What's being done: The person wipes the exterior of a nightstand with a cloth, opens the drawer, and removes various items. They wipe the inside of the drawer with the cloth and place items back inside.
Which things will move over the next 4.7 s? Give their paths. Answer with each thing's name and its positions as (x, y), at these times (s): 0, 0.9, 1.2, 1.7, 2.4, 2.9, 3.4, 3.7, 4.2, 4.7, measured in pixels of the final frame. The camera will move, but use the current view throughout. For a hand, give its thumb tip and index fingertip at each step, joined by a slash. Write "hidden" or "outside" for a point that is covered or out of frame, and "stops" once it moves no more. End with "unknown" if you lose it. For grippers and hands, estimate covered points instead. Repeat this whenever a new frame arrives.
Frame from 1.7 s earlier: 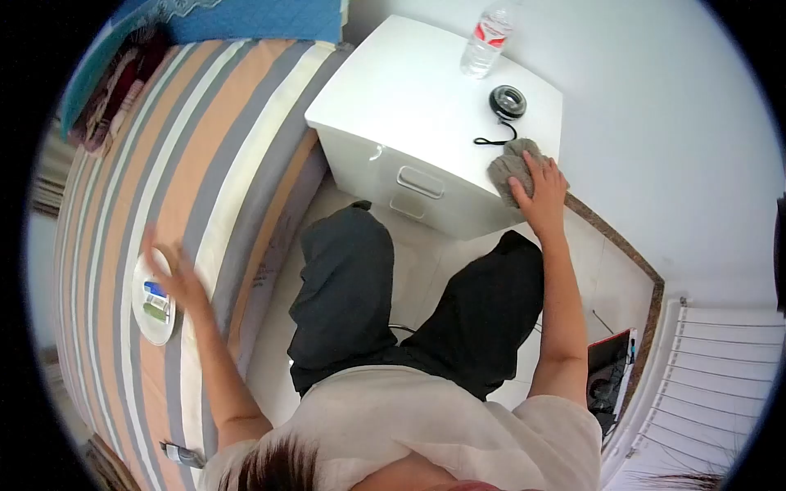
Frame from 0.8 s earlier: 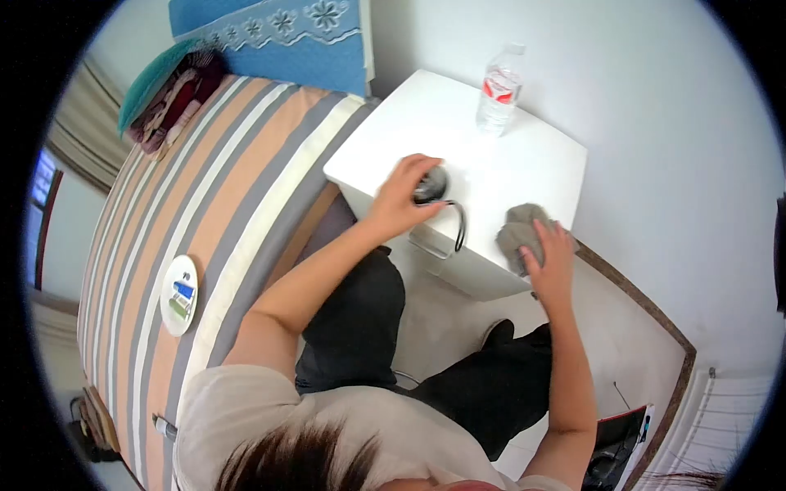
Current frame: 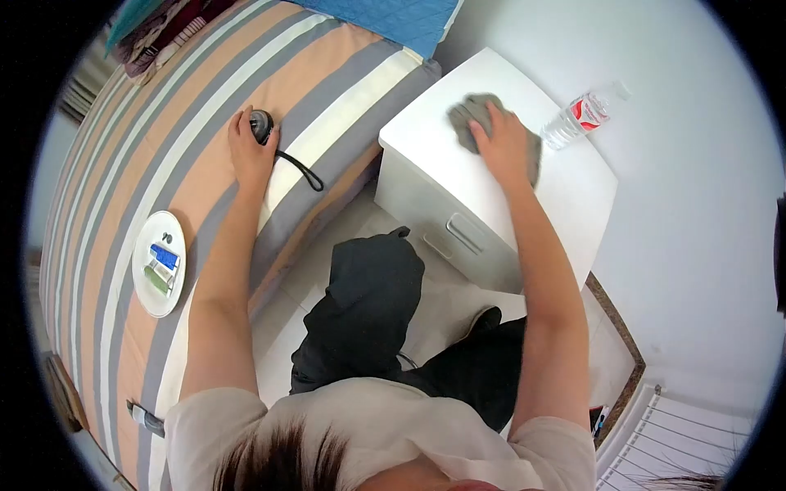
grey cleaning cloth: (489, 130) (492, 201) (573, 270) (578, 265) (605, 180) (570, 135) (481, 68) (495, 114) (482, 125) (590, 186)
clear water bottle with red label: (582, 117) (582, 117) (582, 117) (582, 117) (521, 121) (429, 56) (423, 50) (410, 47) (422, 53) (409, 50)
left hand: (274, 126)/(249, 107) (279, 127)/(248, 108) (296, 120)/(260, 92) (600, 145)/(585, 76) (538, 148)/(522, 106) (456, 79)/(421, 47) (450, 74)/(414, 43) (439, 68)/(400, 43) (447, 67)/(411, 37) (434, 60)/(395, 31)
right hand: (472, 124)/(490, 104) (463, 207)/(481, 175) (564, 272)/(581, 251) (571, 271)/(590, 253) (606, 181)/(618, 176) (562, 127)/(572, 116) (461, 54)/(470, 45) (481, 117)/(484, 94) (441, 120)/(447, 96) (583, 172)/(595, 167)

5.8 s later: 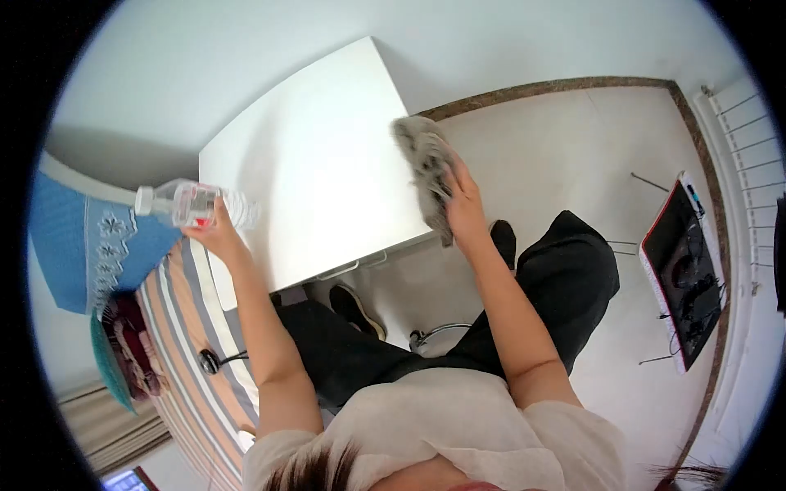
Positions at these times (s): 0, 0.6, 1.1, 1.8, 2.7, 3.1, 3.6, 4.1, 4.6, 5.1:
grey cleaning cloth: (426, 169) (424, 155) (402, 106) (415, 146) (447, 208) (446, 218) (453, 268) (425, 348) (348, 287) (353, 270)
left hand: (217, 196)/(186, 205) (324, 231)/(309, 196) (326, 227)/(314, 194) (323, 229)/(307, 198) (320, 232)/(314, 199) (311, 232)/(303, 204) (371, 309)/(334, 300) (411, 344)/(420, 307) (325, 288)/(318, 285) (337, 268)/(331, 260)
right hand: (440, 165)/(434, 141) (427, 150)/(426, 141) (408, 97)/(405, 96) (417, 139)/(419, 142) (450, 212)/(446, 201) (452, 211)/(448, 196) (477, 248)/(459, 250) (429, 381)/(413, 353) (393, 217)/(382, 187) (393, 214)/(379, 191)

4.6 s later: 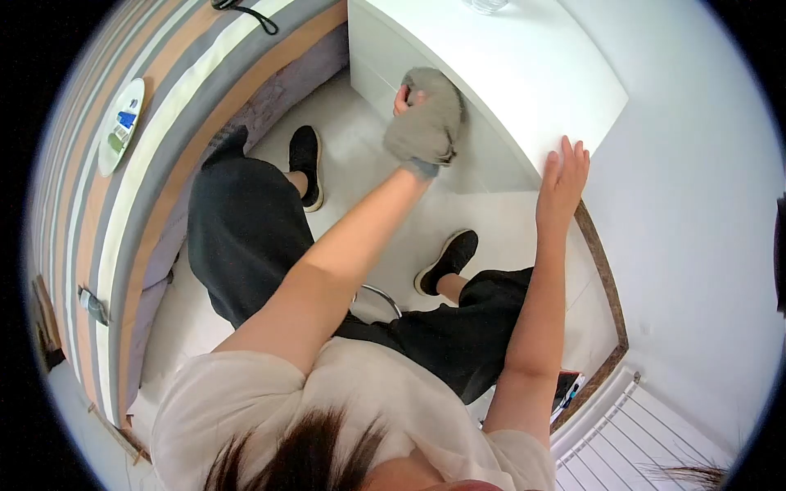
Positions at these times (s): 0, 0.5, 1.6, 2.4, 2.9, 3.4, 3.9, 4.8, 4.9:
grey cleaning cloth: (426, 120) (424, 119) (390, 185) (401, 199) (404, 177) (417, 207) (428, 194) (462, 157) (453, 152)
left hand: (425, 96)/(408, 86) (424, 102)/(422, 94) (374, 158)/(409, 146) (358, 151)/(408, 156) (348, 142)/(409, 143) (383, 145)/(398, 161) (392, 168)/(423, 177) (468, 159)/(447, 155) (459, 150)/(441, 148)
right hand: (549, 154)/(565, 139) (556, 155)/(563, 138) (387, 253)/(379, 222) (422, 209)/(421, 184) (464, 186)/(466, 172) (458, 188)/(448, 187) (446, 190)/(461, 177) (553, 169)/(566, 150) (550, 169)/(562, 149)

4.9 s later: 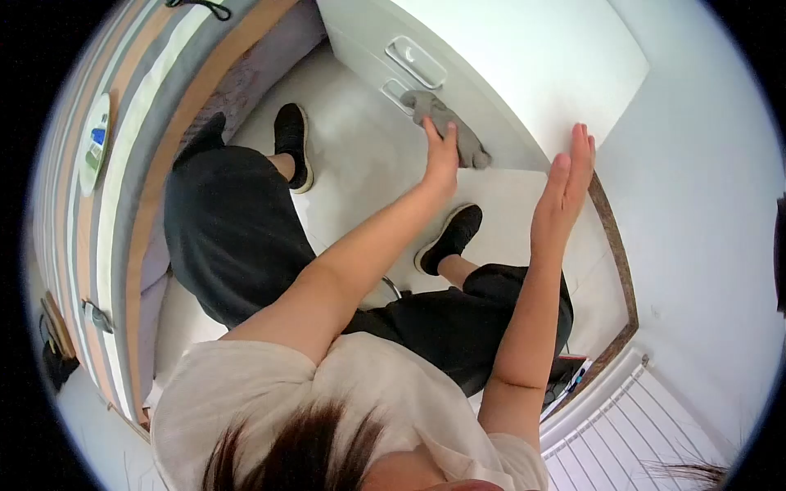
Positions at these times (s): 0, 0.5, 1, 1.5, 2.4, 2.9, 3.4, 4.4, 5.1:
grey cleaning cloth: (447, 124) (360, 46) (332, 22) (335, 27) (341, 55) (392, 117) (451, 166) (489, 158) (581, 70)
left hand: (453, 123)/(434, 120) (355, 43)/(343, 36) (317, 12)/(310, 8) (335, 18)/(319, 22) (330, 37)/(321, 44) (377, 102)/(377, 105) (452, 152)/(432, 149) (470, 163)/(485, 138) (416, 97)/(414, 82)
right hand: (562, 153)/(578, 127) (552, 146)/(566, 122) (557, 137)/(565, 119) (557, 135)/(564, 120) (551, 134)/(563, 118) (552, 137)/(563, 121) (548, 134)/(563, 119) (462, 209)/(505, 170) (551, 90)/(577, 63)

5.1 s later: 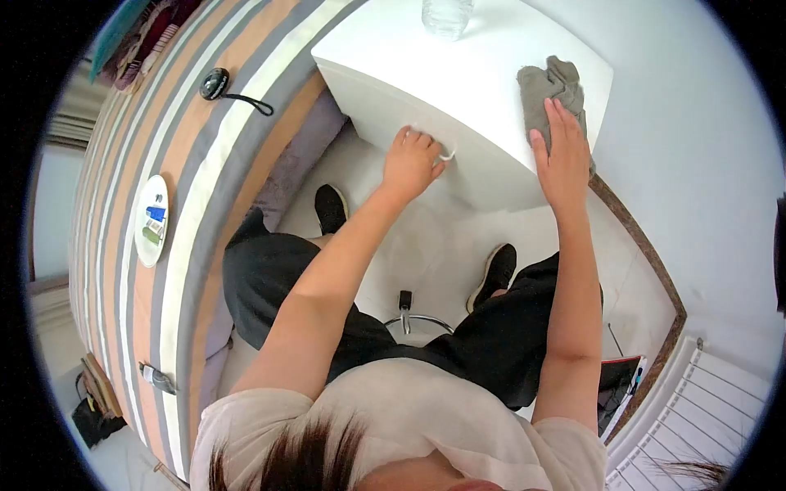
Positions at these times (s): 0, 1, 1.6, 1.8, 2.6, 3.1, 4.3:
round black gadget with strap: (215, 83) (215, 83) (215, 83) (217, 80) (237, 54) stops
white top drawer with handle: (427, 145) (376, 220) stops
yellow book with feather pattern: hidden (393, 133) (394, 141) (399, 157) (305, 179) (192, 209) (199, 149)
white and blue mask packet: hidden (453, 207) (453, 207) (453, 207) (453, 207) (453, 207) (473, 200)
left hand: (439, 163)/(434, 151) (376, 261)/(372, 246) (216, 108)/(186, 84) (231, 89)/(201, 76) (165, 190)/(205, 153) (158, 231)/(161, 213) (277, 186)/(278, 161)
right hand: (534, 132)/(546, 104) (454, 196)/(469, 185) (448, 183)/(450, 176) (449, 204)/(458, 190) (412, 249)/(420, 204) (326, 263)/(320, 222) (453, 198)/(472, 174)

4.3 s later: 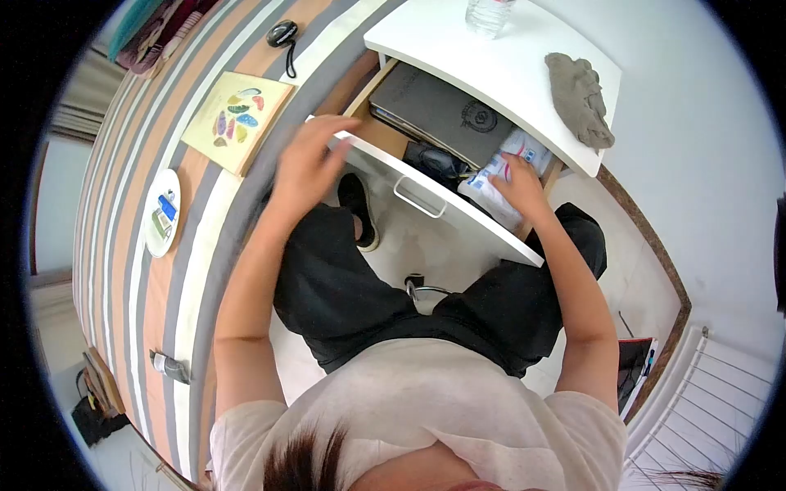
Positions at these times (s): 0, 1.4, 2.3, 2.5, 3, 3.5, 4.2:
white and blue mask packet: (506, 179) (545, 163) (499, 133) (560, 89) (535, 50) stops
left hand: (347, 143)/(350, 120) (474, 126)/(465, 145) (495, 107)/(504, 123) (483, 81)/(495, 99) (418, 87)/(418, 85) (409, 91)/(380, 94) (410, 85)/(382, 71)
right hand: (490, 175)/(506, 155) (552, 160)/(551, 152) (514, 194)/(504, 162) (572, 135)/(567, 105) (526, 113)/(535, 94) (488, 139)/(488, 142) (449, 190)/(433, 168)

